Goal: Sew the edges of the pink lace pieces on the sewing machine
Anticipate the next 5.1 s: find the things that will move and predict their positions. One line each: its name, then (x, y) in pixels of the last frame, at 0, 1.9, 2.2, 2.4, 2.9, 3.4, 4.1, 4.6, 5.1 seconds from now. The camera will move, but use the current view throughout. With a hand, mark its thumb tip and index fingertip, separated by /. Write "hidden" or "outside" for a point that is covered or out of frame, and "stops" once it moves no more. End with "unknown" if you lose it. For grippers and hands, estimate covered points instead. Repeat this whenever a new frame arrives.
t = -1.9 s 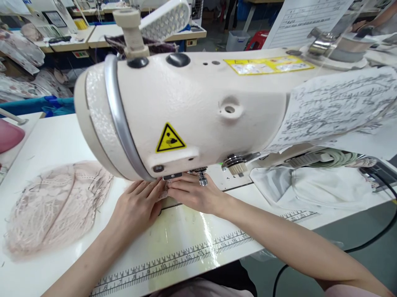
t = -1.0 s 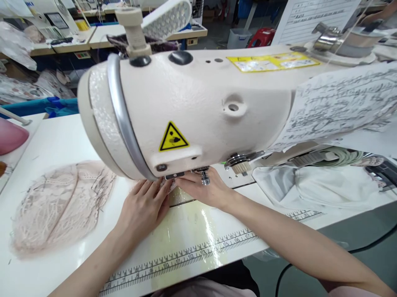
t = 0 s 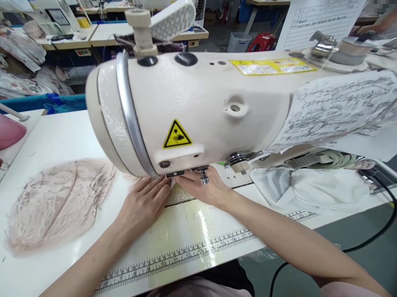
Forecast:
pink lace piece: (160, 181) (165, 189) (166, 189) (167, 188) (168, 185) (168, 183) (155, 179) stops
left hand: (166, 193)/(170, 187) (162, 193)/(171, 181) (165, 193)/(174, 179) (165, 191)/(171, 178) (166, 192)/(171, 178) (168, 192)/(171, 176) (168, 191)/(173, 177) (165, 193)/(169, 181) (163, 191)/(168, 178)

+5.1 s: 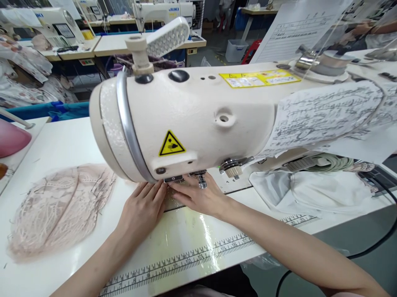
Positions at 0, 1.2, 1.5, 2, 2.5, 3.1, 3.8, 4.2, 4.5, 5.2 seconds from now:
pink lace piece: (155, 185) (147, 183) (138, 182) (119, 172) (124, 143) (122, 143) hidden hidden hidden hidden
pink lace piece: (61, 210) (61, 210) (61, 210) (61, 210) (61, 210) (82, 203) (167, 211) (170, 200) stops
left hand: (163, 195)/(168, 183) (165, 193)/(167, 181) (165, 193)/(167, 180) (162, 172)/(159, 171) (115, 166)/(116, 154) (78, 219)/(78, 215) (172, 207)/(173, 196) (168, 198)/(174, 180) (162, 193)/(171, 176) (163, 193)/(172, 178)
right hand: (174, 194)/(168, 181) (172, 194)/(170, 182) (172, 193)/(169, 180) (175, 188)/(173, 178) (178, 191)/(174, 183) (176, 189)/(171, 180) (188, 185)/(176, 191) (187, 183)/(179, 186) (183, 182)/(176, 184) (181, 183)/(173, 183)

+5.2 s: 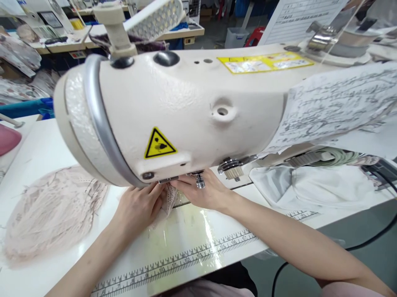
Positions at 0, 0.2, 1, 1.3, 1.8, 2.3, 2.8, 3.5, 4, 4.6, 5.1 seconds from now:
pink lace piece: (165, 198) (164, 196) (151, 192) (159, 191) (166, 198) (163, 199) (159, 198) (161, 195) (166, 193) (166, 193) (160, 192)
left hand: (160, 193)/(169, 176) (161, 192)/(169, 176) (145, 212)/(156, 203) (160, 196)/(161, 186) (155, 197)/(161, 197) (147, 199)/(167, 183) (145, 198)/(164, 179) (156, 196)/(166, 178) (160, 196)/(169, 180) (157, 197)/(168, 183) (153, 195)/(161, 182)
right hand: (179, 181)/(170, 182) (179, 182)/(173, 182) (176, 197)/(174, 201) (175, 191)/(175, 194) (177, 188)/(173, 191) (175, 190)/(169, 195) (175, 188)/(171, 193) (180, 180)/(176, 187) (181, 180)/(175, 185) unknown

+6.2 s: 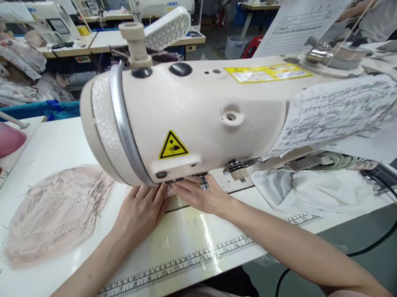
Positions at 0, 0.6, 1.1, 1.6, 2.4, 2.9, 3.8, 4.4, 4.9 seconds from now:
pink lace piece: (169, 190) (171, 187) (168, 189) (165, 189) (161, 195) (160, 207) (161, 205) (163, 204) (166, 201)
left hand: (166, 196)/(168, 182) (167, 194)/(172, 179) (160, 196)/(167, 191) (155, 193)/(161, 187) (156, 200)/(158, 207) (164, 208)/(168, 192) (162, 209)/(171, 185) (164, 207)/(172, 183) (164, 205)/(173, 183)
right hand: (186, 181)/(179, 184) (185, 179)/(177, 180) (188, 180)/(177, 181) (185, 182)/(179, 188) (170, 205)/(170, 211) (171, 208)/(168, 212) (168, 209)/(170, 211) (174, 201)/(171, 206) (183, 187)/(182, 195)

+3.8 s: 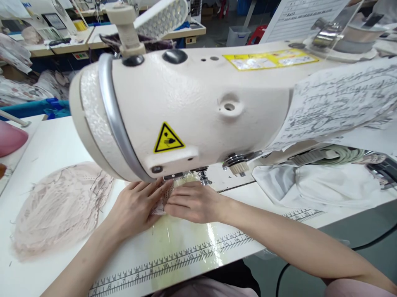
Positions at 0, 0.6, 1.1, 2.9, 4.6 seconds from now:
pink lace piece: (161, 201) (163, 200) (166, 197) (165, 187) (162, 185)
left hand: (163, 205)/(170, 182) (165, 203)/(171, 179) (164, 201)/(173, 180) (156, 191)/(165, 183) (161, 189)/(162, 182)
right hand: (168, 205)/(170, 207) (174, 197)/(171, 202) (183, 183)/(181, 191) (183, 181)/(174, 184) (176, 190)/(170, 178)

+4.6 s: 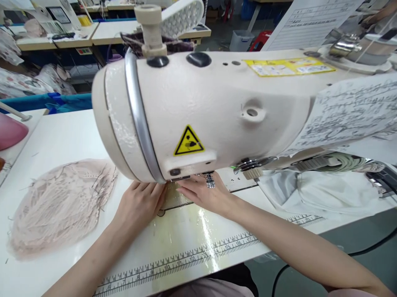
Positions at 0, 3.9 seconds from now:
pink lace piece: (63, 206) (169, 247)
left hand: (165, 189)/(166, 182) (161, 186)/(155, 189)
right hand: (179, 191)/(173, 178) (192, 167)/(191, 169)

